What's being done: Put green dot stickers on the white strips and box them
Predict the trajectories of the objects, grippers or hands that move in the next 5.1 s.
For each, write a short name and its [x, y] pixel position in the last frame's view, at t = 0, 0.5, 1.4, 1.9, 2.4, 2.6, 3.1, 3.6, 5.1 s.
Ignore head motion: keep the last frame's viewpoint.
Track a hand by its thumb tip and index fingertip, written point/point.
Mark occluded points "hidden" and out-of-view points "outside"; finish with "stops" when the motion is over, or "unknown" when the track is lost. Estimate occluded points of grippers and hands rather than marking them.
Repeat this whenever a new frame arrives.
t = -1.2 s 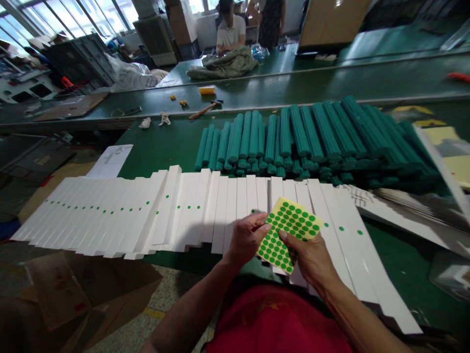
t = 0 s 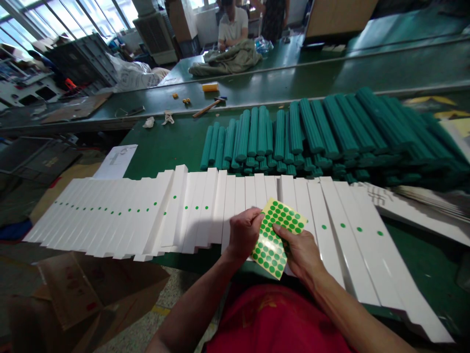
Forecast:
sheet of green dot stickers: [278, 237] [277, 240] [279, 250] [278, 243] stops
left hand: [261, 216]/[264, 215] [261, 216]/[265, 220] [250, 209]/[251, 209] [265, 229]/[266, 227] [263, 226]/[266, 226] [259, 224]/[264, 228] [239, 210]/[241, 212] [237, 210]/[238, 211] [227, 207]/[229, 209]
right hand: [273, 229]/[275, 222] [274, 228]/[275, 227] [277, 237]/[278, 235] [275, 231]/[277, 230] stops

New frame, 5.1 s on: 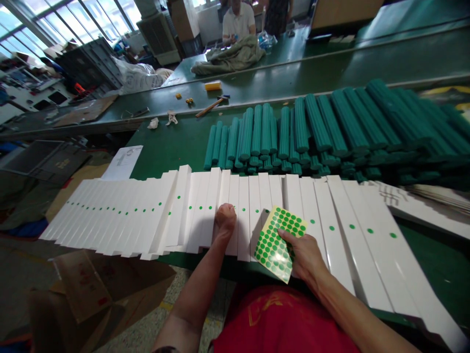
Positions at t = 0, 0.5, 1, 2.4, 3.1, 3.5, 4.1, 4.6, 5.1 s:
sheet of green dot stickers: [280, 243] [280, 241] [278, 241] [278, 243] [281, 244] [281, 247] [280, 246] [239, 248] [223, 240]
long white box with green dot: [178, 202] [178, 202] [178, 202] [178, 202] [178, 202] [178, 202] [178, 202] [179, 203] [169, 204]
left hand: [231, 207]/[233, 209] [258, 225]/[260, 232] [256, 232]/[260, 237] [220, 201]/[222, 200] [225, 175]/[229, 174] [226, 174]/[230, 174] [214, 196]/[197, 186] [182, 213]/[172, 207] [170, 214]/[156, 198]
right hand: [276, 231]/[279, 230] [278, 228]/[280, 226] [274, 230]/[277, 229] [274, 230]/[277, 230] [278, 234]/[281, 233] [279, 235]/[281, 234] [276, 234]/[278, 232] [235, 240]/[231, 235] [220, 233]/[219, 228]

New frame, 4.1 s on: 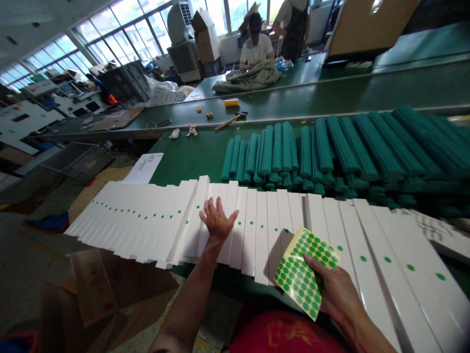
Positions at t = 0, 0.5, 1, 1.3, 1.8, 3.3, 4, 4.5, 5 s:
sheet of green dot stickers: [306, 272] [262, 269] [244, 257] [289, 273] [351, 303] [261, 259] [264, 265] [255, 255] [248, 245]
long white box with green dot: [197, 211] [198, 213] [188, 213] [234, 225] [286, 234] hidden hidden hidden hidden
long white box with green dot: hidden hidden hidden hidden hidden [208, 233] [214, 235] [213, 230] [195, 224]
long white box with green dot: hidden hidden hidden hidden hidden [220, 233] [223, 235] [219, 232] [201, 228]
left hand: [233, 209]/[217, 197] [200, 223]/[190, 216] [189, 223]/[176, 206] [233, 241]/[224, 212] [310, 257]/[287, 227] [212, 224]/[208, 231] [225, 238]/[218, 219] [224, 242]/[215, 218] [211, 232]/[197, 215]
right hand: [302, 258]/[302, 255] [257, 258]/[252, 253] [242, 249]/[240, 244] [288, 262]/[285, 254] [348, 287]/[337, 269] [257, 250]/[258, 252] [259, 253]/[261, 256] unknown

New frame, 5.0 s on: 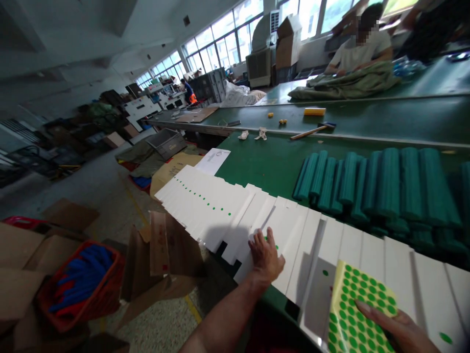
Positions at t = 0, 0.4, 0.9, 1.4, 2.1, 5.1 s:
sheet of green dot stickers: [361, 312] [325, 300] [289, 277] [284, 267] [296, 287] [378, 316]
long white box with green dot: [264, 237] [243, 227] [243, 228] [239, 232] [236, 222] [245, 225]
long white box with green dot: [277, 248] [253, 232] stops
left hand: [281, 254]/[268, 228] [250, 235]/[241, 222] [230, 249]/[226, 239] [231, 254]/[226, 241] [228, 250]/[221, 243] [333, 266]/[323, 265]
right hand: [350, 309]/[340, 299] [320, 291]/[313, 287] [284, 267]/[280, 263] [280, 256]/[279, 254] [292, 273]/[287, 269] [385, 306]/[375, 298]

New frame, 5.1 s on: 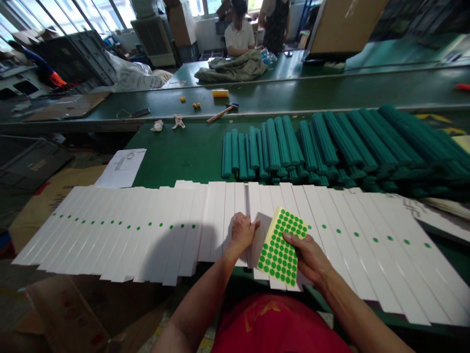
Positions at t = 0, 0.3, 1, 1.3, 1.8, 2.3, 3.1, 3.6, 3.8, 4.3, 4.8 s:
sheet of green dot stickers: [282, 245] [270, 239] [268, 229] [270, 232] [271, 233] [285, 234] [277, 230] [274, 231] [273, 232] [272, 230] [265, 229]
left hand: [258, 222]/[253, 225] [247, 221]/[250, 226] [247, 234]/[245, 221] [246, 232]/[249, 228] [243, 229]/[247, 234] [239, 215]/[239, 217] [251, 228]/[255, 227] [234, 219]/[236, 220] [228, 215]/[229, 215] [231, 215]/[230, 214] [239, 232]/[242, 234]
right hand: [284, 236]/[279, 233] [269, 228]/[267, 227] [256, 233]/[260, 222] [257, 235]/[262, 226] [257, 236]/[262, 231] [272, 234]/[277, 230] [264, 231]/[270, 229] [262, 233]/[268, 231] [262, 233]/[267, 232] [260, 233]/[265, 230] [252, 231]/[258, 229]

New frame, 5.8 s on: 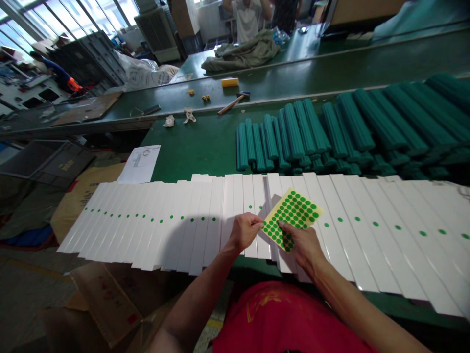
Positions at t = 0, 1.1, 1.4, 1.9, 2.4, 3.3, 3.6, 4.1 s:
sheet of green dot stickers: [290, 220] [290, 219] [288, 218] [284, 217] [295, 219] [304, 216] [314, 217] [282, 216]
long white box with green dot: [214, 220] [214, 220] [214, 220] [214, 219] [217, 221] [240, 220] [263, 214] [252, 217]
left hand: [261, 224]/[264, 223] [235, 204]/[237, 206] [236, 204]/[232, 199] [222, 225]/[202, 213] [220, 229]/[206, 214] [243, 228]/[225, 206] [270, 219]/[251, 202] [240, 217]/[242, 210]
right hand: [277, 224]/[283, 219] [278, 221]/[283, 219] [276, 220]/[281, 218] [273, 221]/[277, 219] [281, 223]/[286, 219] [290, 221]/[296, 214] [298, 222]/[304, 214] [269, 221]/[275, 213]

